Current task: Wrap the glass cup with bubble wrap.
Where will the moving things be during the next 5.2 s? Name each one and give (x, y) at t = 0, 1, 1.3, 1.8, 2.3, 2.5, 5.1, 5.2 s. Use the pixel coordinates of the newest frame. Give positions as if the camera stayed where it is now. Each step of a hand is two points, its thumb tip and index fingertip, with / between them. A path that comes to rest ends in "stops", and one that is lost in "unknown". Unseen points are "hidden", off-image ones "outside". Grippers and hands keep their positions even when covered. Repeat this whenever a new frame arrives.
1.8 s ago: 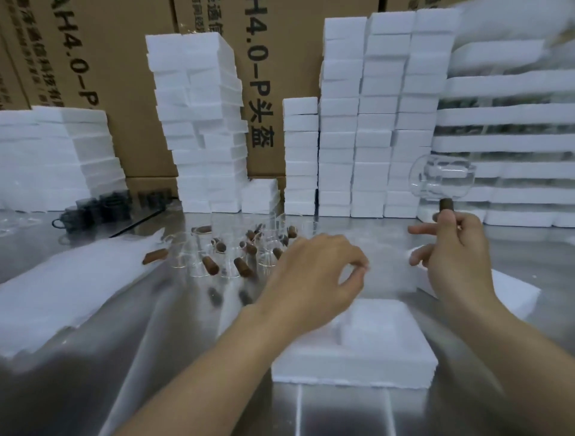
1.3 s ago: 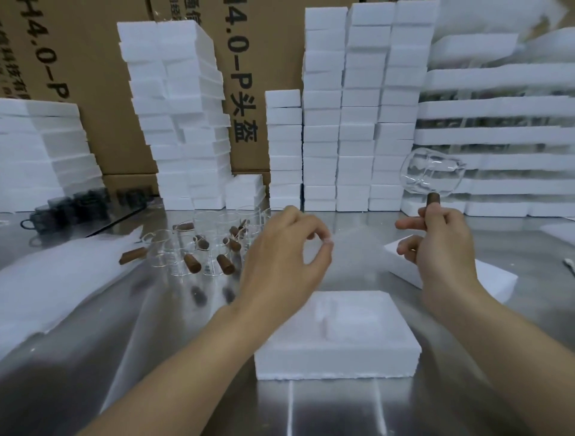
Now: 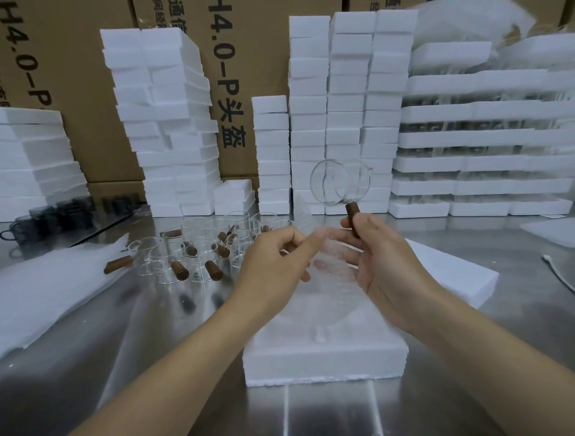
glass cup with wooden handle: (341, 183) (316, 203) (314, 217) (310, 223) (327, 187) (345, 186) (311, 228) (310, 228)
bubble wrap bag: (319, 279) (302, 261) (302, 244) (286, 215) (305, 172) (325, 166) (354, 252) (354, 251)
left hand: (326, 231)/(311, 259) (300, 234)/(304, 235) (279, 231)/(286, 228) (334, 245)/(336, 244) (332, 235)/(333, 233) (347, 252)/(352, 246) (311, 226)/(303, 206) (310, 222)/(298, 206)
right hand: (354, 216)/(340, 225) (355, 216)/(344, 215) (356, 221)/(348, 217) (331, 238)/(326, 247) (330, 235)/(322, 237) (342, 253)/(331, 245) unknown

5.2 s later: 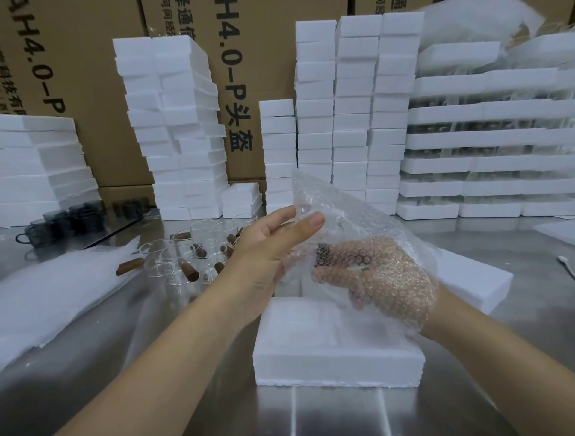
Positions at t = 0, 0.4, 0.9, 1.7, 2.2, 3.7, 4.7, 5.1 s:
glass cup with wooden handle: (320, 228) (304, 219) (296, 219) (325, 236) (322, 249) (301, 250) (305, 316) (310, 319)
bubble wrap bag: (364, 252) (340, 239) (328, 230) (332, 231) (323, 244) (310, 252) (308, 317) (312, 320)
left hand: (321, 222)/(307, 207) (306, 208)/(302, 208) (286, 199)/(301, 207) (323, 220)/(325, 228) (326, 227)/(328, 239) (295, 197)/(305, 208) (317, 218)/(337, 249) (344, 250)/(344, 275)

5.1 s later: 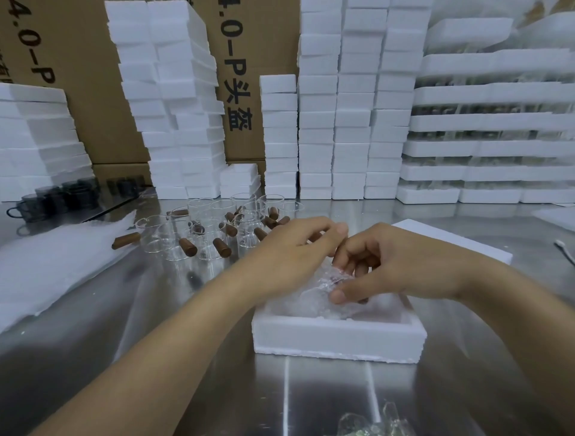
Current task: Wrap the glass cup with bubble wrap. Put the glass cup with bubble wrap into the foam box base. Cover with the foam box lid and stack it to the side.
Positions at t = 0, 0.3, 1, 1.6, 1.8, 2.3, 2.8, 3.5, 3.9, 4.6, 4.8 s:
glass cup with wooden handle: (311, 291) (318, 271) (321, 256) (319, 263) (319, 263) (319, 263) hidden hidden hidden hidden hidden
bubble wrap bag: (313, 292) (321, 271) (326, 254) (324, 264) (324, 264) (324, 264) hidden hidden hidden hidden hidden
white foam box base: (340, 327) (336, 317) (338, 285) (334, 290) (334, 290) (334, 290) (334, 290) (334, 290) (334, 300) (336, 296) (338, 296)
white foam box lid: (454, 243) (454, 243) (441, 246) (355, 194) (348, 185) (337, 219) (339, 247) (335, 254) (335, 256) (339, 250) (340, 250)
left hand: (347, 224)/(345, 250) (339, 320)/(349, 238) (338, 249)/(328, 247) (313, 180)/(296, 163) (290, 181)/(278, 168) (287, 202)/(297, 192) (303, 222)/(309, 200) (321, 235)/(310, 218) (321, 237)/(311, 225) (309, 234)/(290, 251) (308, 236)/(293, 257)
right hand: (332, 298)/(347, 288) (331, 285)/(341, 277) (403, 254)/(419, 225) (347, 241)/(364, 173) (353, 226)/(377, 161) (417, 167)/(379, 192) (372, 214)/(369, 223) (356, 225)/(358, 218) (355, 227)/(355, 230) (359, 228)/(353, 244) (359, 231)/(353, 243)

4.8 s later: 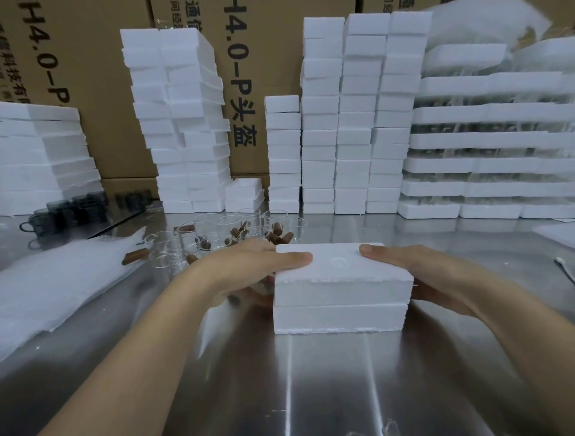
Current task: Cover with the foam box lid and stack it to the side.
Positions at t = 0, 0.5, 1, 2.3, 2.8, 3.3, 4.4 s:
white foam box base: (341, 316) (344, 306) (323, 215) hidden hidden (281, 87) (281, 87)
white foam box lid: (342, 273) (350, 268) (343, 201) hidden hidden hidden (279, 64)
left hand: (312, 255)/(297, 274) (311, 247)/(309, 246) (303, 203)/(268, 191) unknown
right hand: (361, 250)/(355, 261) (370, 248)/(360, 262) (369, 208)/(354, 209) unknown

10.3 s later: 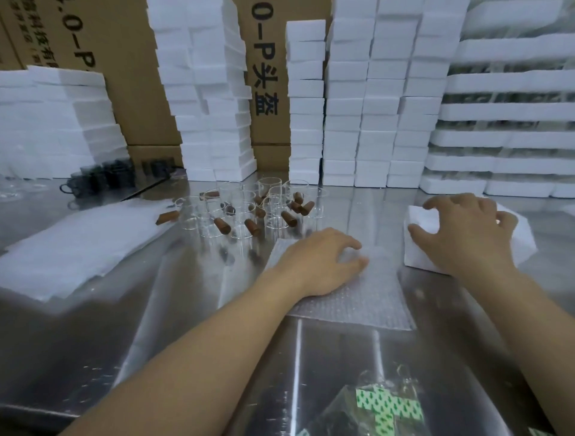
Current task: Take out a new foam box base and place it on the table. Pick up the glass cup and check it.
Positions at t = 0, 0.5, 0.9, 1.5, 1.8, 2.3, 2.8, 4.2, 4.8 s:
white foam box base: (449, 236) (441, 237) (400, 210) (369, 210) (345, 225) (362, 250) stops
glass cup with wooden handle: (278, 220) (278, 220) (282, 208) (279, 197) (278, 151) (376, 173) (392, 164) (374, 170) (368, 195)
left hand: (366, 257)/(359, 242) (314, 226)/(308, 207) (296, 211)/(303, 216) (297, 198)/(300, 194) (303, 185)/(309, 178) (358, 226)/(369, 222) (361, 213)/(369, 208) (370, 221)/(373, 214) (359, 224)/(344, 160)
right hand: (414, 226)/(428, 211) (457, 226)/(439, 210) (412, 214)/(393, 189) (388, 222)/(387, 216) (365, 243)/(362, 230) (374, 198)/(355, 206) (378, 190)/(367, 203) (369, 197)/(344, 204) (392, 197)/(386, 208)

